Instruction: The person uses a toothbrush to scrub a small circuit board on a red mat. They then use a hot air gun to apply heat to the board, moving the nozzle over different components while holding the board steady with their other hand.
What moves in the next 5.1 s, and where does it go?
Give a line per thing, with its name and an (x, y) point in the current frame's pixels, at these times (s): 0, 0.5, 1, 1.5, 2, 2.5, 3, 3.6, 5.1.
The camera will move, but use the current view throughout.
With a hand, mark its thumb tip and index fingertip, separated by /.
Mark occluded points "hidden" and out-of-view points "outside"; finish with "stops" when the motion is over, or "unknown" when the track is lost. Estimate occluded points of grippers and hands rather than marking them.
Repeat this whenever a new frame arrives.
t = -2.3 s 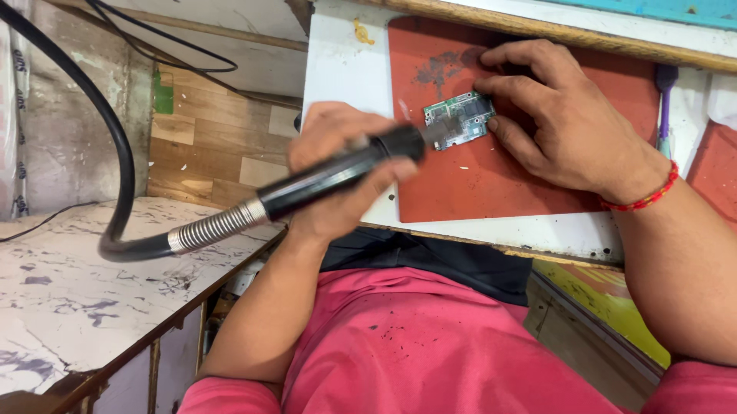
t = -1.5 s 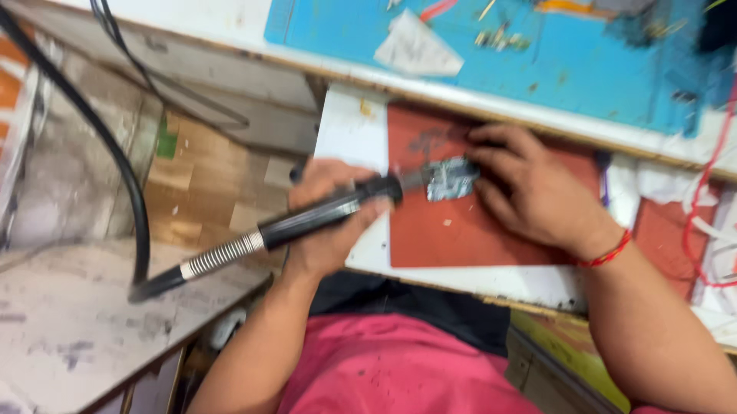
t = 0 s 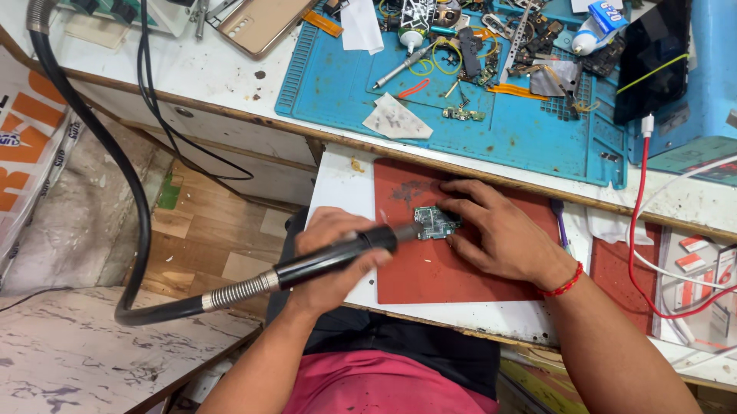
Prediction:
small green circuit board: (438, 222) (434, 226) (432, 230) (429, 230) (426, 224) (424, 226) (425, 229) (430, 226) (441, 235)
left hand: (385, 252)/(367, 223) (377, 243)/(362, 222) (382, 251)/(367, 233) (382, 260)/(367, 233) (387, 257)/(370, 228) (393, 262)/(378, 233) (400, 264)/(382, 229) (391, 251)/(369, 222) (392, 260)/(377, 237)
right hand: (455, 241)/(440, 203) (456, 243)/(439, 207) (455, 245)/(437, 211) (454, 244)/(433, 210) (444, 245)/(434, 205) (450, 241)/(435, 206) (450, 238)/(437, 206) (452, 240)/(447, 210) (465, 253)/(440, 213)

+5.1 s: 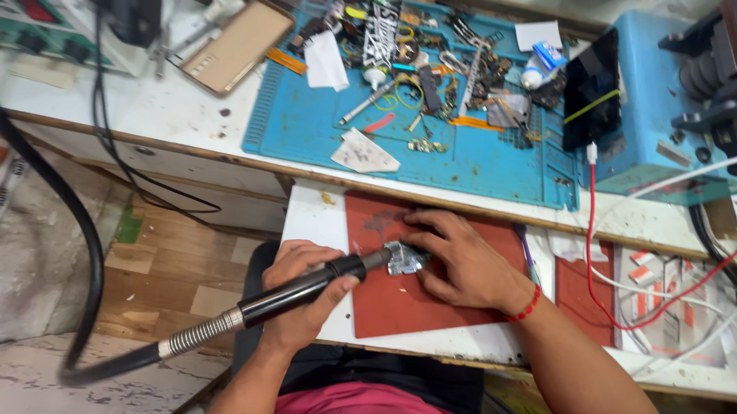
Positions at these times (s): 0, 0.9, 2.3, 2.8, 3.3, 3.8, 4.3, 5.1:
black hot air gun: (298, 292) (301, 299) (300, 299) (299, 299) (295, 298) (287, 290) (281, 287) (287, 293)
left hand: (359, 287)/(343, 265) (358, 289)/(344, 264) (352, 287)/(339, 264) (352, 288)/(337, 261) (352, 287)/(334, 264) (346, 280)/(333, 258) stops

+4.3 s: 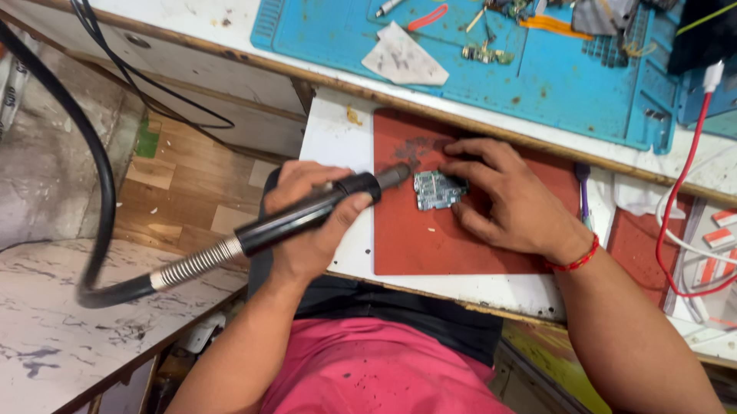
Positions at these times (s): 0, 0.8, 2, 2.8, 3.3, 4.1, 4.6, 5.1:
black hot air gun: (303, 215) (309, 223) (312, 220) (324, 234) (321, 232) (308, 214) stops
left hand: (376, 211)/(357, 187) (375, 217)/(357, 189) (382, 216)/(361, 186) (388, 229)/(371, 197) (383, 225)/(365, 192) (380, 216)/(365, 192) (378, 212)/(361, 186) (380, 207)/(359, 181)

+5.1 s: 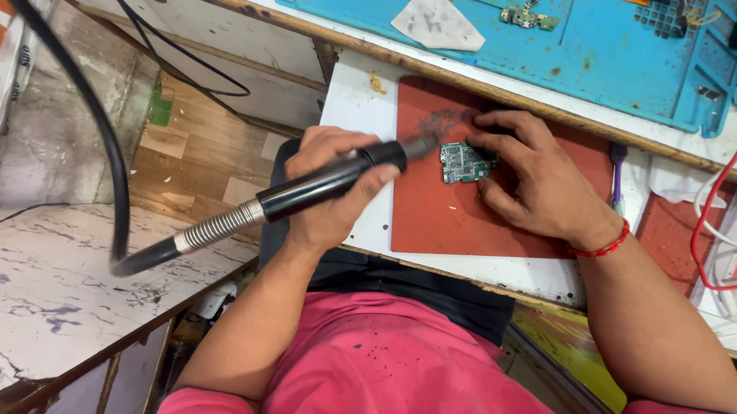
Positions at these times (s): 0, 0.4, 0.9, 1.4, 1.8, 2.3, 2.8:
black hot air gun: (326, 183) (335, 191) (329, 183) (332, 189) (344, 216) (342, 207) (341, 203)
small green circuit board: (469, 162) (467, 162) (467, 164) (465, 165) (458, 170) (456, 168) (448, 174)
left hand: (402, 179)/(380, 150) (406, 189)/(389, 159) (404, 186)/(383, 158) (406, 194)/(385, 166) (411, 220)/(395, 178) (411, 211)/(393, 171) (409, 210)/(391, 167)

